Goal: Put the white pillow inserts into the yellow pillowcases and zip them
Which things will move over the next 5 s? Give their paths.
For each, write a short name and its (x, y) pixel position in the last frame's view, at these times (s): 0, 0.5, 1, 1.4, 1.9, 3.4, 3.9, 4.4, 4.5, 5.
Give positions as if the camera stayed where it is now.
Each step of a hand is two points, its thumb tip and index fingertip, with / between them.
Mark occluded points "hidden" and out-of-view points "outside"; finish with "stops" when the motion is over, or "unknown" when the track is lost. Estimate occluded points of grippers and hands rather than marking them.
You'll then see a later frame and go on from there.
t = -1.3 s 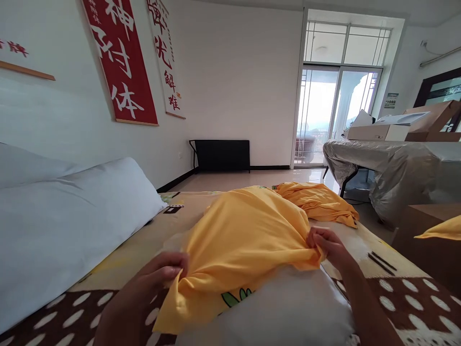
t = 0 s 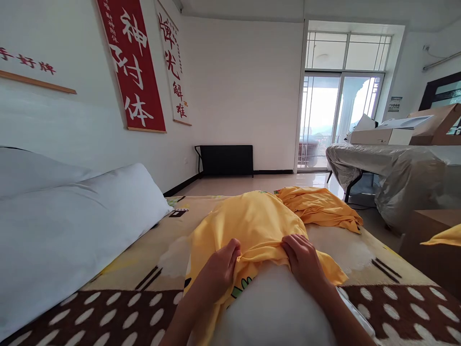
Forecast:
white pillow insert: (270, 308) (270, 308) (270, 308) (270, 308) (270, 308) (270, 308) (270, 308) (254, 243) (259, 227) (263, 233)
yellow cartoon-print pillowcase: (252, 231) (252, 239) (252, 238) (251, 244) (255, 237) (246, 205) stops
left hand: (239, 249)/(238, 259) (244, 267)/(242, 273) (199, 243)/(201, 253) (184, 262)/(177, 266) (220, 294)/(229, 262) (203, 204)/(203, 209) unknown
right hand: (280, 247)/(278, 255) (293, 244)/(292, 249) (305, 235)/(303, 231) (321, 250)/(317, 248) (318, 245)/(315, 234) (288, 200)/(291, 204) (313, 244)/(307, 229) (315, 227)/(314, 210) (318, 207)/(320, 196) (323, 217)/(321, 215)

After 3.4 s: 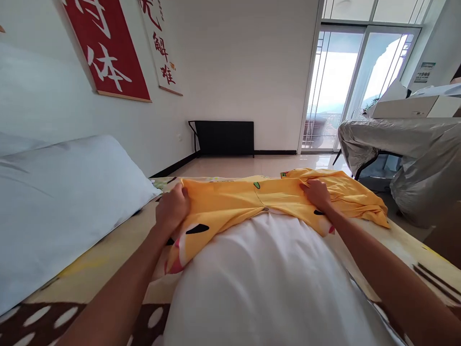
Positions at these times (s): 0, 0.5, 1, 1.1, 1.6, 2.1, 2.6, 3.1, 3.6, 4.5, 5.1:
white pillow insert: (267, 284) (267, 284) (257, 229) (257, 203) (256, 241) (270, 261) (265, 257) (260, 247) (247, 257) (262, 286) (247, 280)
yellow cartoon-print pillowcase: (249, 200) (243, 215) stops
right hand: (302, 185)/(305, 190) (337, 245)/(329, 224) (381, 244)/(375, 213) (392, 209)/(391, 187) (385, 223)/(374, 217) (402, 252)/(389, 248) (311, 319)/(306, 337) (311, 335)/(290, 333) outside outside/(318, 306) (308, 284)/(289, 313)

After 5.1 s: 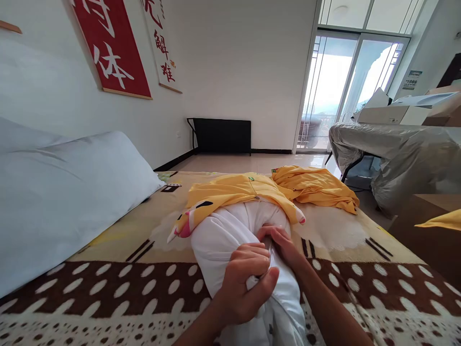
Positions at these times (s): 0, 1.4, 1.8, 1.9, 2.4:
white pillow insert: (238, 245) (230, 248) (241, 233) (245, 242) (258, 272)
yellow cartoon-print pillowcase: (238, 191) (238, 191) (238, 191) (238, 191) (238, 204)
right hand: (272, 230)/(261, 250) (233, 323)/(236, 316) (250, 284)/(252, 297) (258, 273)/(256, 287) (259, 252)/(265, 264)

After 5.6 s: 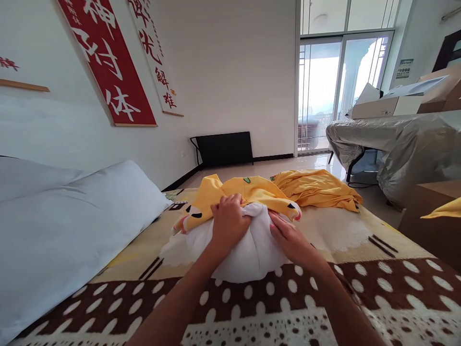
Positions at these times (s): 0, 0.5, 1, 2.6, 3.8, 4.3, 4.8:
white pillow insert: (249, 250) (250, 244) (240, 273) (249, 202) (230, 255) (251, 273) (246, 267)
yellow cartoon-print pillowcase: (238, 192) (238, 184) (246, 193) (266, 136) (169, 212) (190, 211) (186, 212)
left hand: (245, 212)/(245, 211) (259, 207)/(253, 205) (268, 219)/(261, 219) (237, 137)/(241, 134) (239, 206)/(238, 206) (264, 223)/(265, 231) (250, 212)/(255, 212)
right hand: (269, 227)/(261, 215) (235, 260)/(262, 216) (251, 265)/(251, 236) (267, 234)/(292, 194) (229, 269)/(243, 225) (256, 234)/(254, 226) (259, 232)/(258, 218)

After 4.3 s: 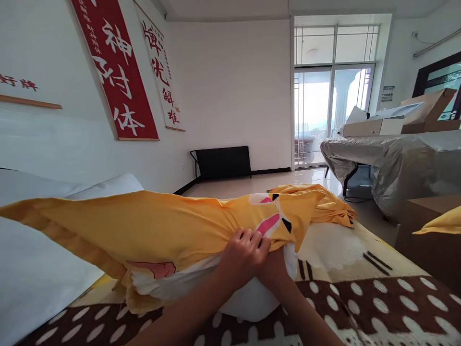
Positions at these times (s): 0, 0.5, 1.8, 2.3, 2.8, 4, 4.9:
white pillow insert: (245, 293) (240, 286) hidden (224, 321) (254, 275) (250, 223) (250, 223)
yellow cartoon-print pillowcase: (187, 226) (182, 227) (198, 230) (191, 228) (219, 213) (206, 253) (231, 260)
left hand: (257, 239)/(259, 246) (245, 227)/(249, 228) (284, 246)/(282, 257) (336, 221)/(314, 234) (263, 233)/(263, 240) (267, 256)/(265, 251) (224, 203)/(207, 214)
right hand: (251, 249)/(249, 242) (253, 247)/(252, 233) unknown

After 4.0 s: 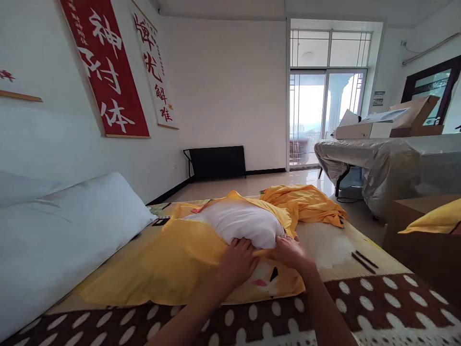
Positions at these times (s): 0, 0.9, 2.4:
white pillow insert: (241, 223) (241, 223) (229, 247)
yellow cartoon-print pillowcase: (194, 255) (219, 262) (221, 315)
left hand: (258, 256)/(256, 252) (214, 203)/(196, 214) (153, 239)/(155, 247)
right hand: (267, 251)/(275, 250) (279, 221)/(286, 234) unknown

